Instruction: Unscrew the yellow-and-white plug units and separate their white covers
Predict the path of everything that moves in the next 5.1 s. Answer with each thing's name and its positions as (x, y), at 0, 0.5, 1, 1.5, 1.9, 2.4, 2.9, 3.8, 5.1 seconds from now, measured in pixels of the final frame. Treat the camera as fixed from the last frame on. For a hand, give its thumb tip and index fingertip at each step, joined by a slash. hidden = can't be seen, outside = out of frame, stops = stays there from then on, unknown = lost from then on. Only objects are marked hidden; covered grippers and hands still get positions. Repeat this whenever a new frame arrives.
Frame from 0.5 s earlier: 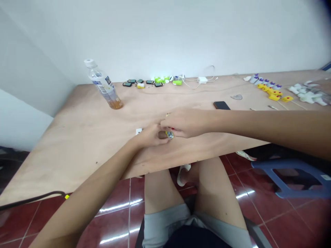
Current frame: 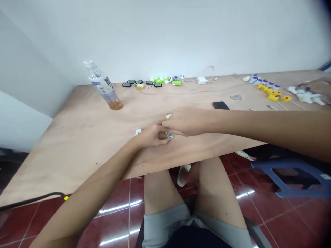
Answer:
purple-handled screwdriver: (179, 128) (188, 128) (174, 140) (175, 142) (176, 143) (200, 128) (184, 127) (182, 125) (169, 119)
left hand: (170, 140)/(175, 136) (170, 139)/(173, 130) (172, 139)/(170, 127) (171, 139)/(169, 129) (171, 140)/(168, 139) (170, 140)/(171, 140) stops
right hand: (170, 130)/(170, 131) (185, 133)/(182, 136) (174, 138)/(171, 140) (174, 136)/(172, 140) (172, 137)/(172, 141) (194, 117)/(184, 127) (195, 108)/(180, 128) (192, 107)/(178, 125) (172, 124)/(169, 125)

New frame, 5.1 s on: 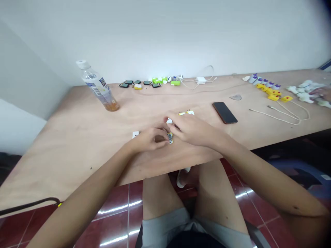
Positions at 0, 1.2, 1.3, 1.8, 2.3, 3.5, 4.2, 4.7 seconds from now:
purple-handled screwdriver: (167, 122) (188, 131) (189, 128) (184, 130) (184, 128) (176, 129) (189, 134) (176, 145)
right hand: (170, 126)/(167, 128) (183, 133)/(179, 134) (183, 130)/(180, 133) (181, 126)/(180, 132) (179, 128)/(177, 130) (175, 131)/(172, 135) (183, 137)/(183, 141) (176, 142)/(167, 129)

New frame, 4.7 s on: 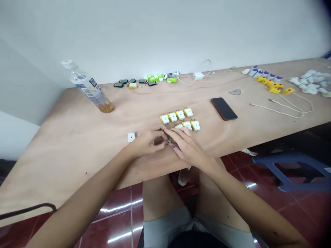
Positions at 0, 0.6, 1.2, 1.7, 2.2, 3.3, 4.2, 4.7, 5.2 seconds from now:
yellow plug unit: (169, 139) (166, 138) hidden hidden hidden (167, 142) (166, 140) (165, 138) (160, 133)
purple-handled screwdriver: (174, 145) (174, 144) (150, 135) (149, 137) (150, 136) (154, 133) (150, 137) (175, 139) (165, 138)
small white fuse: hidden (152, 133) hidden hidden (144, 136) hidden hidden (145, 138) (145, 138)
left hand: (167, 142)/(168, 144) (151, 135)/(151, 134) (143, 135)/(143, 138) (143, 136)/(143, 139) (142, 139)/(141, 138) (144, 137)/(149, 137) (146, 150)/(149, 151) (143, 138)/(146, 137) unknown
right hand: (173, 143)/(163, 129) (172, 144)/(165, 134) (147, 137)/(150, 136) (147, 136)/(148, 139) (147, 137)/(148, 139) (150, 134)/(150, 135) (147, 135)/(147, 139) (165, 140)/(164, 135) (162, 137)/(156, 133)

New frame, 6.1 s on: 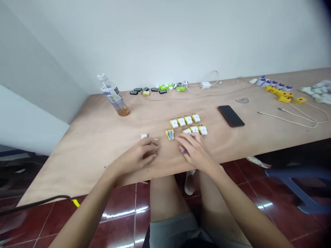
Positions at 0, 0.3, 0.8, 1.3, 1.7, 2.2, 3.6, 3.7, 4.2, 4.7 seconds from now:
purple-handled screwdriver: (184, 151) (185, 151) (184, 149) (182, 148) (194, 150) (198, 147) (215, 138) (209, 134) (194, 139) (191, 142)
yellow plug unit: (187, 132) (187, 132) (187, 132) (187, 132) (188, 133) (187, 135) (187, 146) stops
white plug cover: (187, 131) (187, 131) (187, 131) (187, 131) (188, 133) (188, 134) (186, 146) stops
left hand: (155, 154)/(162, 152) (157, 152)/(162, 152) (159, 152)/(163, 151) (156, 150)/(158, 149) (147, 144)/(150, 144) (179, 147)/(185, 141) (184, 150)/(186, 144) (183, 150)/(186, 143) (183, 151)/(187, 143) (183, 150)/(184, 148)
right hand: (184, 148)/(174, 139) (183, 147)/(175, 139) (175, 146)/(167, 140) (181, 146)/(176, 142) (194, 146)/(184, 139) (197, 143)/(188, 139) (224, 124)/(208, 131) (220, 119)/(203, 131) (197, 122)/(192, 136) (191, 116)/(194, 134)

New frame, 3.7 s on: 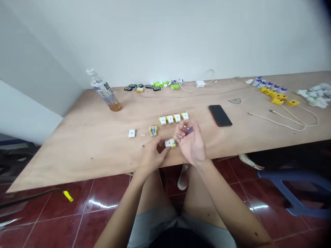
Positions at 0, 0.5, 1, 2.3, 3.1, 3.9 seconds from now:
purple-handled screwdriver: (187, 132) (172, 136) (169, 139) (166, 134) (167, 135) (171, 133)
left hand: (167, 147)/(171, 140) (167, 148)/(171, 140) (167, 147)/(168, 145) (168, 147)/(166, 143) (168, 147)/(166, 131) (168, 147)/(164, 128)
right hand: (197, 118)/(183, 129) (175, 120)/(173, 133) (169, 114)/(175, 131) (166, 138)/(170, 142) (165, 137)/(165, 140) (167, 136)/(165, 140)

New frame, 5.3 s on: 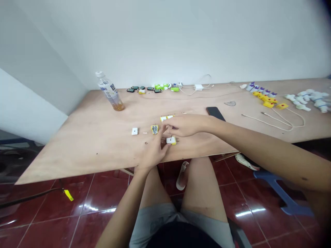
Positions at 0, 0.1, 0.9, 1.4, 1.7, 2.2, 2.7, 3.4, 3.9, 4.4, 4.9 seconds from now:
purple-handled screwdriver: (172, 129) (172, 127) (171, 125) (179, 144) (179, 145) (181, 147) (182, 148) (181, 147) (181, 148) (185, 148) (196, 141)
yellow plug unit: (172, 141) (172, 141) (172, 141) (171, 141) (171, 141) (171, 142) (171, 142) (170, 142) (169, 144) (170, 145) (168, 146)
white plug cover: (171, 140) (171, 140) (170, 140) (170, 140) (170, 138) (172, 140) (169, 137) (135, 135) stops
left hand: (168, 144)/(167, 128) (168, 144)/(168, 129) (168, 144)/(171, 136) (168, 144)/(172, 139) (167, 143)/(171, 138) (168, 144)/(171, 141) (166, 141)/(168, 137) (138, 135)/(132, 135) (142, 137)/(139, 136) (167, 149)/(176, 143) (170, 150)/(171, 145)
right hand: (167, 133)/(166, 135) (167, 132)/(166, 135) (165, 131)/(169, 133) (173, 144)/(168, 135) (172, 145)/(168, 135) (173, 146)/(168, 134) (172, 146)/(168, 135) (172, 146)/(169, 133) (172, 148)/(166, 138) (175, 147)/(169, 140) (184, 138)/(179, 144)

